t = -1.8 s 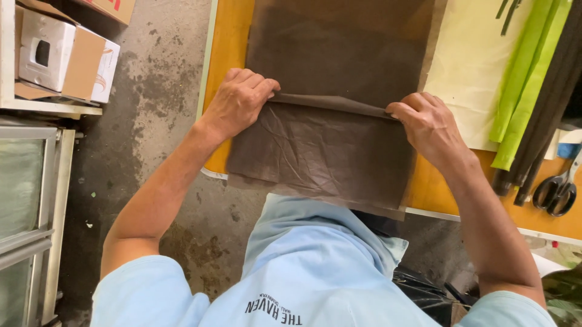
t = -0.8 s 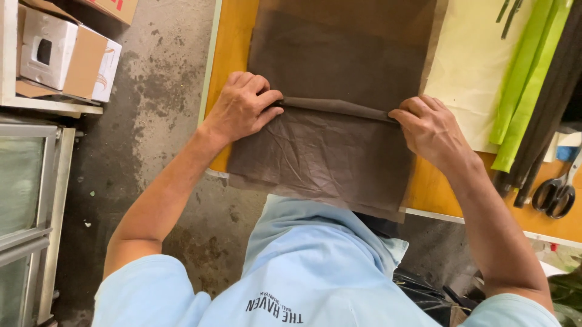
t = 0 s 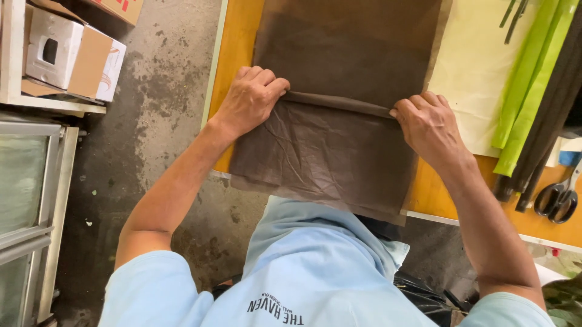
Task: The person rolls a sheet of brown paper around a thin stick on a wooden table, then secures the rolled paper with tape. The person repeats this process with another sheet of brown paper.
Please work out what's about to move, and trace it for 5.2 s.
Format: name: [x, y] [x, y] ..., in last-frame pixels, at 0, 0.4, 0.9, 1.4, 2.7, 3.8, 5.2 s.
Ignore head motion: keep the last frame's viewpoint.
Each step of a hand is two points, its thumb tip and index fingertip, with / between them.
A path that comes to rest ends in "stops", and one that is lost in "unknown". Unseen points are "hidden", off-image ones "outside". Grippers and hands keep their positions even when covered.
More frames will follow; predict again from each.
brown paper sheet: [340, 91] [341, 90] [339, 85] [341, 85] [342, 79] [345, 85] [346, 84]
left hand: [285, 89]/[281, 89] [289, 100]/[288, 94] [289, 95]/[285, 90] [290, 86]/[289, 84] [285, 80]/[290, 82] [310, 89]/[308, 88] [311, 87]/[303, 85]
right hand: [396, 110]/[400, 114] [401, 109]/[395, 111] [395, 112]/[395, 110] [398, 106]/[397, 104] [397, 99]/[396, 97] [388, 107]/[390, 105] [395, 107]/[393, 104]

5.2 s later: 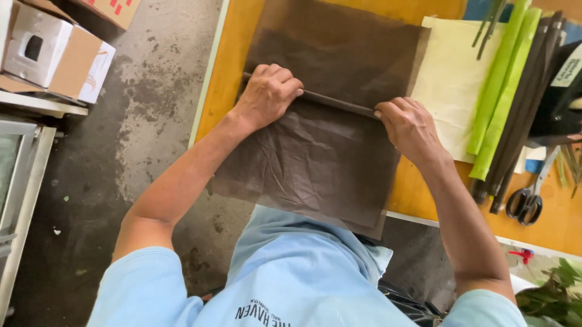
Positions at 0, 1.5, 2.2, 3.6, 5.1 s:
brown paper sheet: [335, 90] [331, 86] [332, 82] [334, 75] [334, 69]
left hand: [302, 91]/[295, 89] [299, 90]/[295, 85] [296, 80]/[300, 78] [301, 73]/[300, 66] [306, 69]/[303, 63]
right hand: [379, 113]/[378, 111] [376, 106]/[372, 105] [378, 97]/[372, 94] [372, 94]/[374, 95] [379, 83]/[372, 81]

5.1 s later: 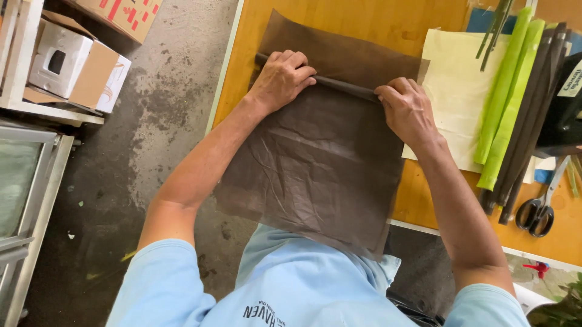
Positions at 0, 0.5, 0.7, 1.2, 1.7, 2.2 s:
brown paper sheet: [340, 80] [342, 76] [343, 77] [345, 73] [347, 73] [346, 68]
left hand: [313, 81]/[310, 74] [315, 70]/[313, 69] [313, 78]/[315, 69] [314, 64]/[320, 57] [321, 66]/[318, 63] [324, 69]/[322, 56]

